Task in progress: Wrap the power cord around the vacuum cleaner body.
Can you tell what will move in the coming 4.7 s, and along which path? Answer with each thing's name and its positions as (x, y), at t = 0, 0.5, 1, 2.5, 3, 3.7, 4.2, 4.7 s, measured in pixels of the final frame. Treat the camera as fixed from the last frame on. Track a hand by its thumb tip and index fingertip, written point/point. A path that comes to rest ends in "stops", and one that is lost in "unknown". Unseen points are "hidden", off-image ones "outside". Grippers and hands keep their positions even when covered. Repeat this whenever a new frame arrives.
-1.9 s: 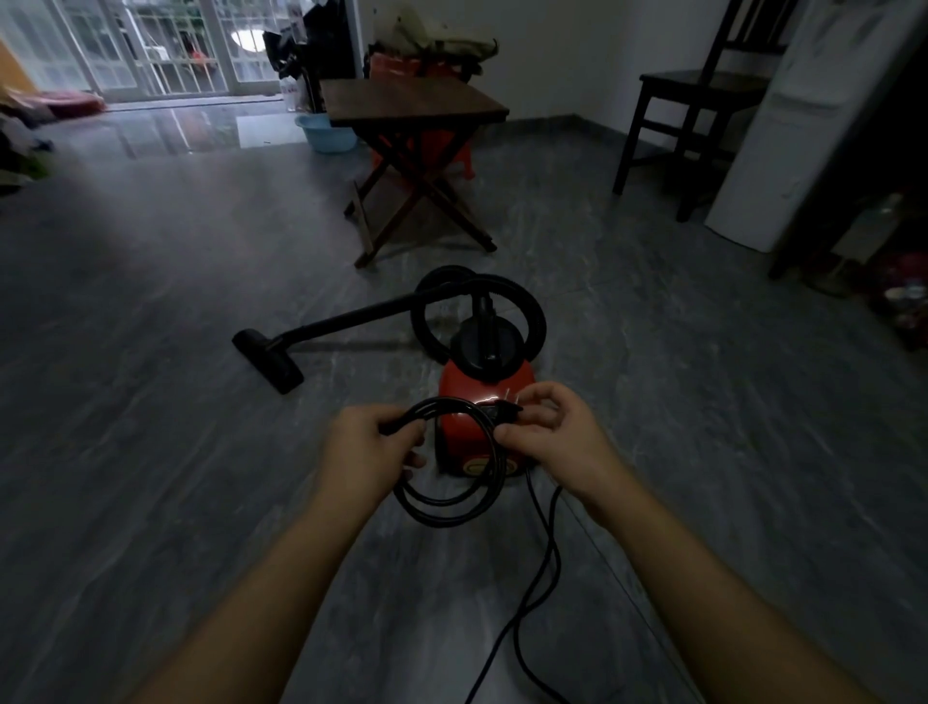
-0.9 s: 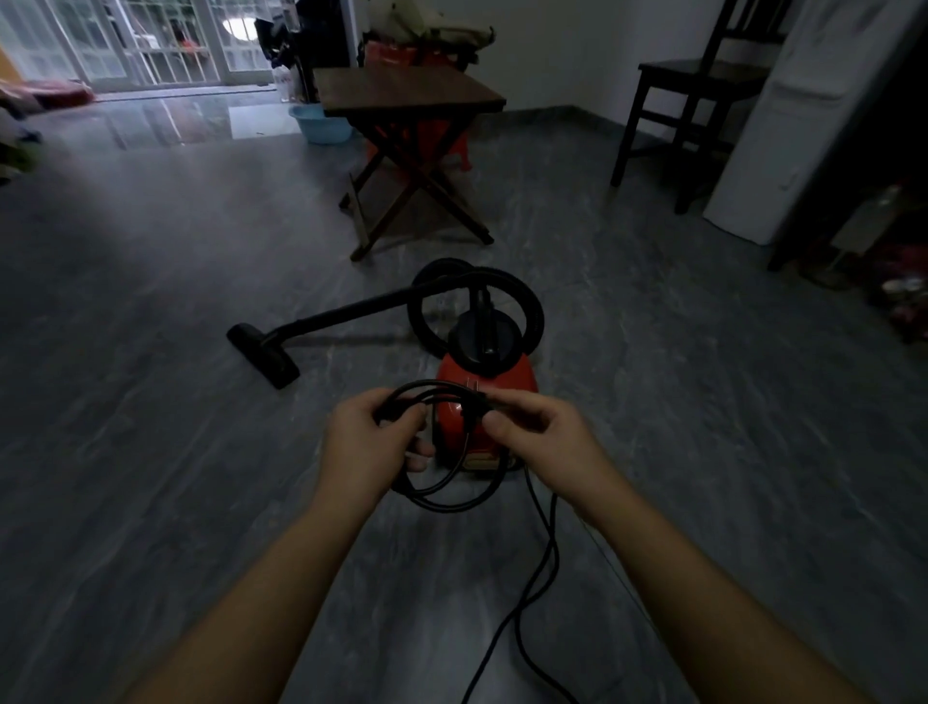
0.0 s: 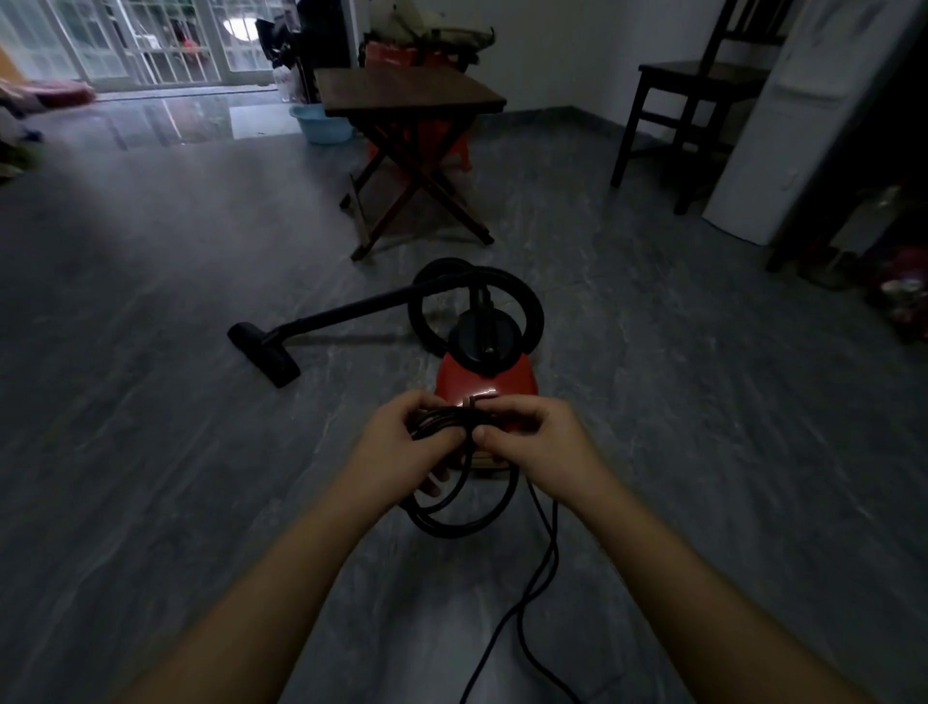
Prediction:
black power cord: (458, 476) (458, 486) (457, 440) (475, 459) (473, 439) (488, 488) (487, 451) (489, 421)
left hand: (460, 429)/(456, 415) (461, 402)/(463, 421) (422, 381)/(445, 392) (451, 439)/(447, 438) (439, 430)/(435, 430) (475, 459)/(472, 436) (463, 429)/(457, 432) (453, 419)/(455, 429)
right hand: (476, 433)/(471, 404) (468, 439)/(458, 405) (479, 424)/(477, 402) (495, 427)/(483, 413) (502, 417)/(498, 401) (486, 455)/(475, 440) (500, 420)/(493, 411) (520, 392)/(518, 371)

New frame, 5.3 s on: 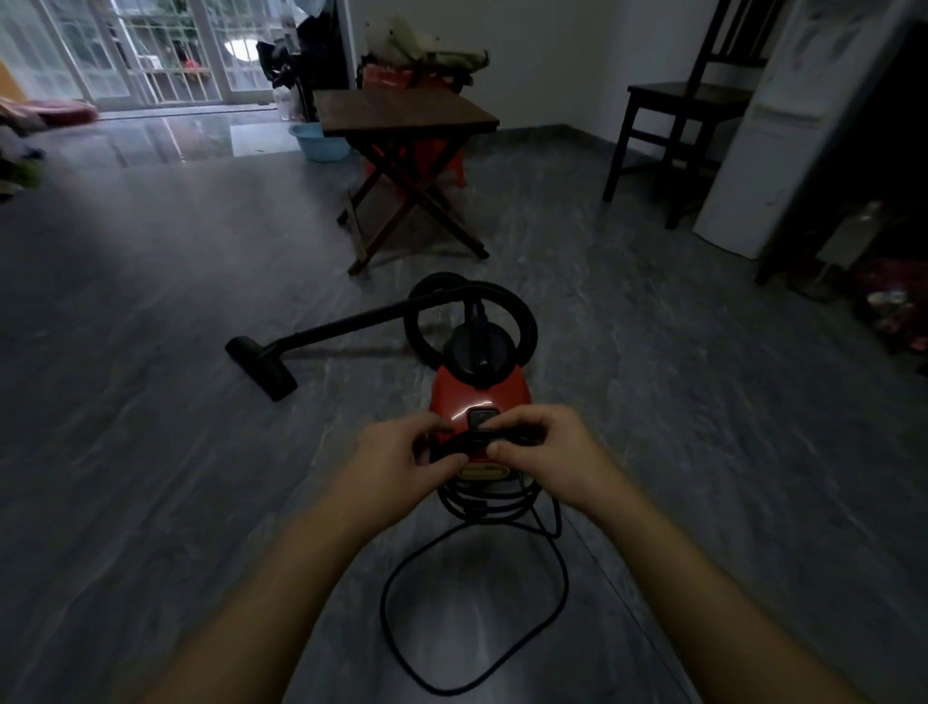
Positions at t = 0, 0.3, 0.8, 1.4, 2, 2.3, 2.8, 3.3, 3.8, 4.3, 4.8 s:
black power cord: (487, 482) (487, 481) (482, 438) (479, 451) (474, 448) (464, 436) (443, 390) (425, 379) (408, 367) (424, 376) (452, 408)
left hand: (463, 455)/(461, 430) (462, 448)/(457, 444) (443, 412)/(443, 417) (443, 429)/(440, 433) (439, 423)/(433, 425) (421, 410)/(419, 417) (404, 392)/(415, 404) (391, 389)/(402, 404) (382, 387)/(392, 406) (399, 398)/(406, 421) (427, 427)/(435, 440)
right hand: (492, 450)/(485, 428) (490, 441)/(482, 418) (521, 396)/(511, 384) (512, 418)/(499, 406) (502, 413)/(492, 402) (510, 413)/(498, 405) (519, 426)/(510, 416) (506, 429)/(507, 417) (494, 430)/(492, 404) (513, 403)/(504, 399) (509, 416)/(488, 417)

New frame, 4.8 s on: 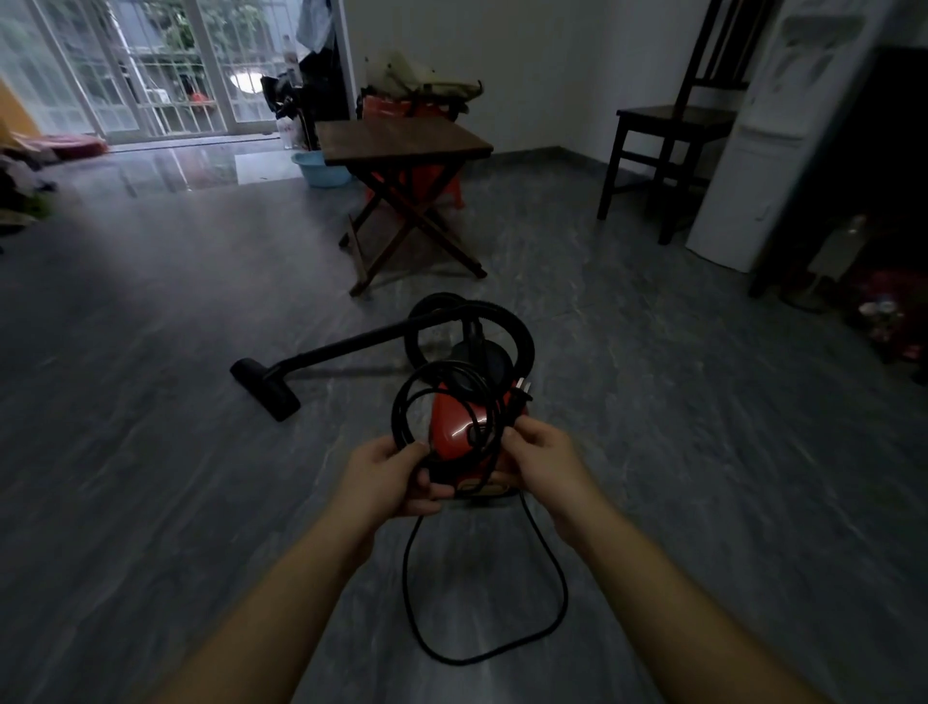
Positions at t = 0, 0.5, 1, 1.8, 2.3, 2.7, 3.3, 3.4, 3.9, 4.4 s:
black power cord: (450, 424) (441, 427) (462, 437) (470, 473) (468, 470) (472, 461) (473, 484) (472, 499) (467, 519) (469, 477)
left hand: (425, 443)/(433, 455) (412, 450)/(421, 461) (438, 458)/(442, 469) (436, 460)/(429, 463) (435, 460)/(436, 441) (428, 470)/(441, 417) (439, 464)/(435, 428) (454, 471)/(442, 408) (453, 488)/(452, 449) (434, 448)/(438, 434)
right hand: (504, 431)/(484, 432) (491, 431)/(475, 438) (490, 440)/(483, 431) (506, 451)/(487, 446) (491, 439)/(479, 435) (500, 437)/(486, 427) (491, 444)/(474, 437) (484, 457)/(465, 449) (468, 485)/(459, 485) (482, 436)/(475, 437)

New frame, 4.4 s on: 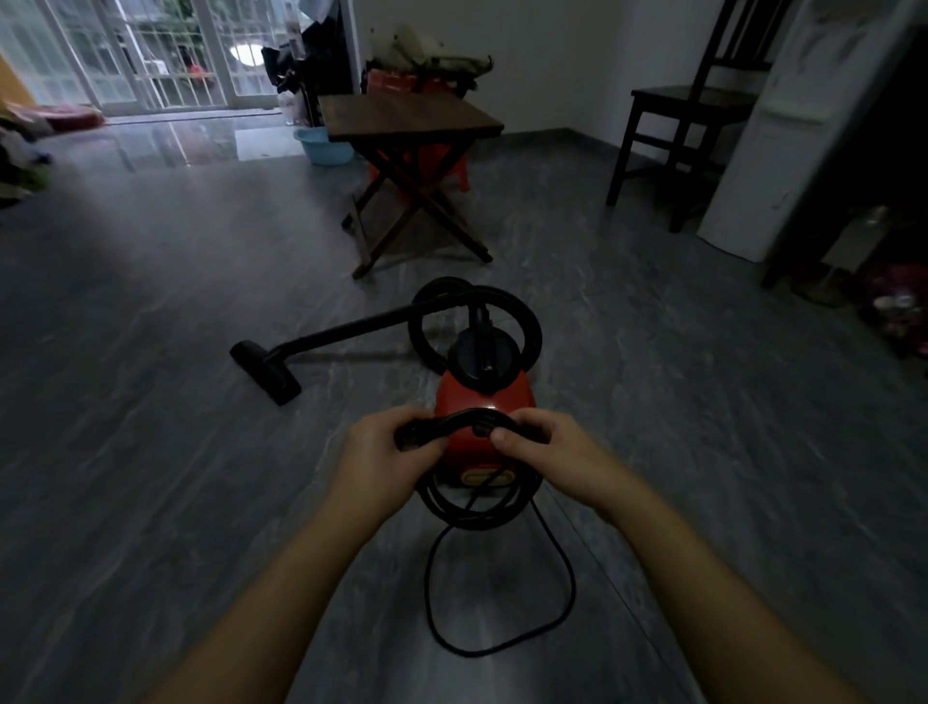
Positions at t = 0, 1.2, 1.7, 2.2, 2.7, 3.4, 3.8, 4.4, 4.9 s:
black power cord: (478, 472) (482, 501) (473, 477) (475, 480) (456, 434) (452, 438) (431, 419) (437, 429) (466, 430)
left hand: (442, 441)/(447, 427) (466, 476)/(471, 452) (448, 449)/(453, 448) (451, 445)/(469, 438) (416, 406)/(433, 412) (413, 410)/(425, 423) (397, 403)/(409, 416) (391, 422)/(402, 430) (437, 431)/(426, 431)
right hand: (493, 429)/(486, 430) (487, 456)/(471, 456) (488, 431)/(480, 437) (490, 446)/(487, 432) (486, 472)/(482, 449) (507, 487)/(485, 461) (503, 468)/(499, 461) (475, 447)/(474, 423) (504, 430)/(497, 405)

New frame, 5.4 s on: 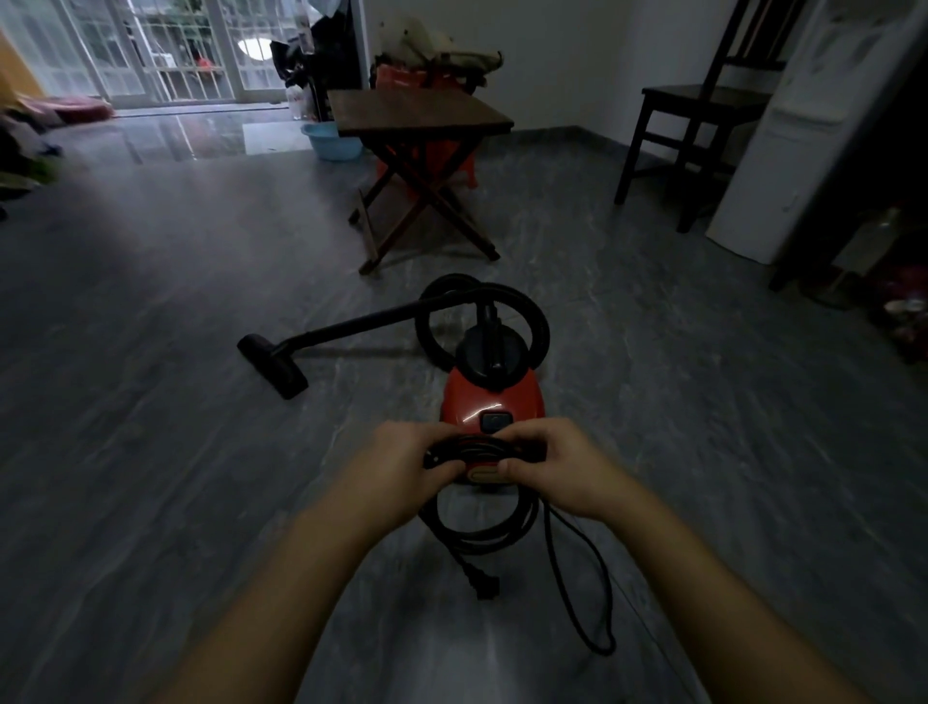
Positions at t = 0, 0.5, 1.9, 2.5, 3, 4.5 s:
black power cord: (483, 496) (487, 462) (476, 438) (482, 481) (449, 422) (483, 427)
left hand: (465, 463)/(481, 436) (452, 429)/(466, 409) (430, 425)/(438, 424) (465, 458)/(468, 440) (425, 409)/(428, 408) (456, 446)/(462, 454)
right hand: (496, 466)/(482, 449) (505, 429)/(499, 419) (508, 429)/(506, 413) (513, 454)/(497, 439) (526, 443)/(520, 424) (516, 428)/(516, 405)

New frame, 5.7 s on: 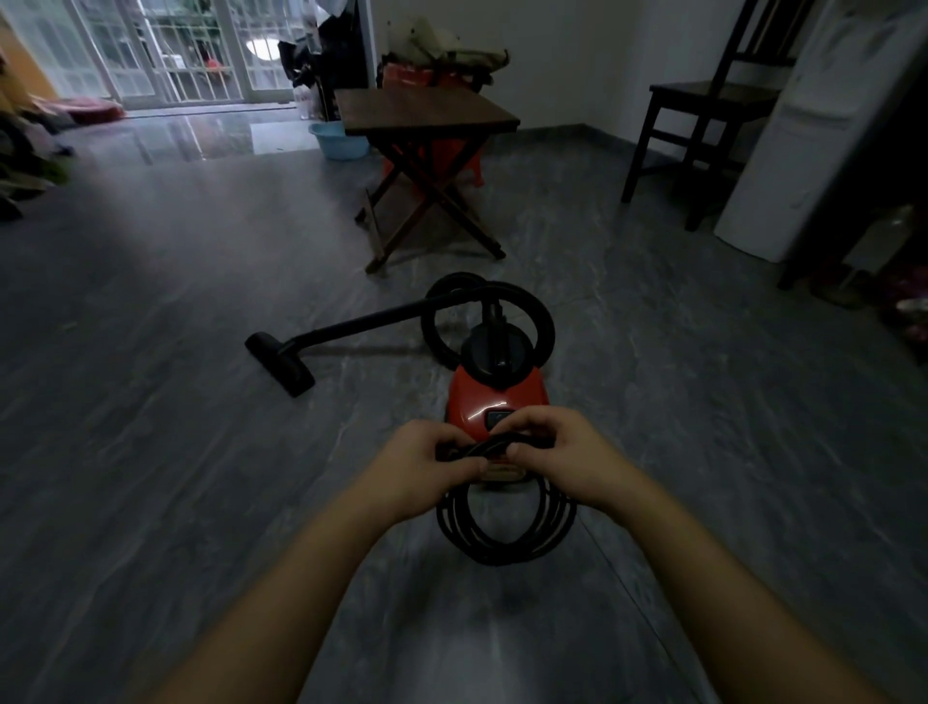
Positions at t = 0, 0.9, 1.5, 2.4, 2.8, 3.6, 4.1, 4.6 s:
black power cord: (505, 498) (482, 451) (506, 468) (466, 447) (462, 449) (525, 467) (538, 464) (550, 447)
left hand: (485, 461)/(486, 460) (449, 413)/(460, 406) (476, 454)/(473, 446) (438, 414)/(449, 402) (428, 419)/(438, 410) (496, 438)/(501, 433) (506, 447)/(518, 413) (517, 434)/(520, 413)
right hand: (511, 450)/(496, 435) (534, 403)/(506, 417) (526, 415)/(507, 412) (536, 434)/(515, 431) (526, 430)/(507, 425) (567, 432)/(546, 425) (584, 435)/(560, 426) (594, 419)/(570, 406)

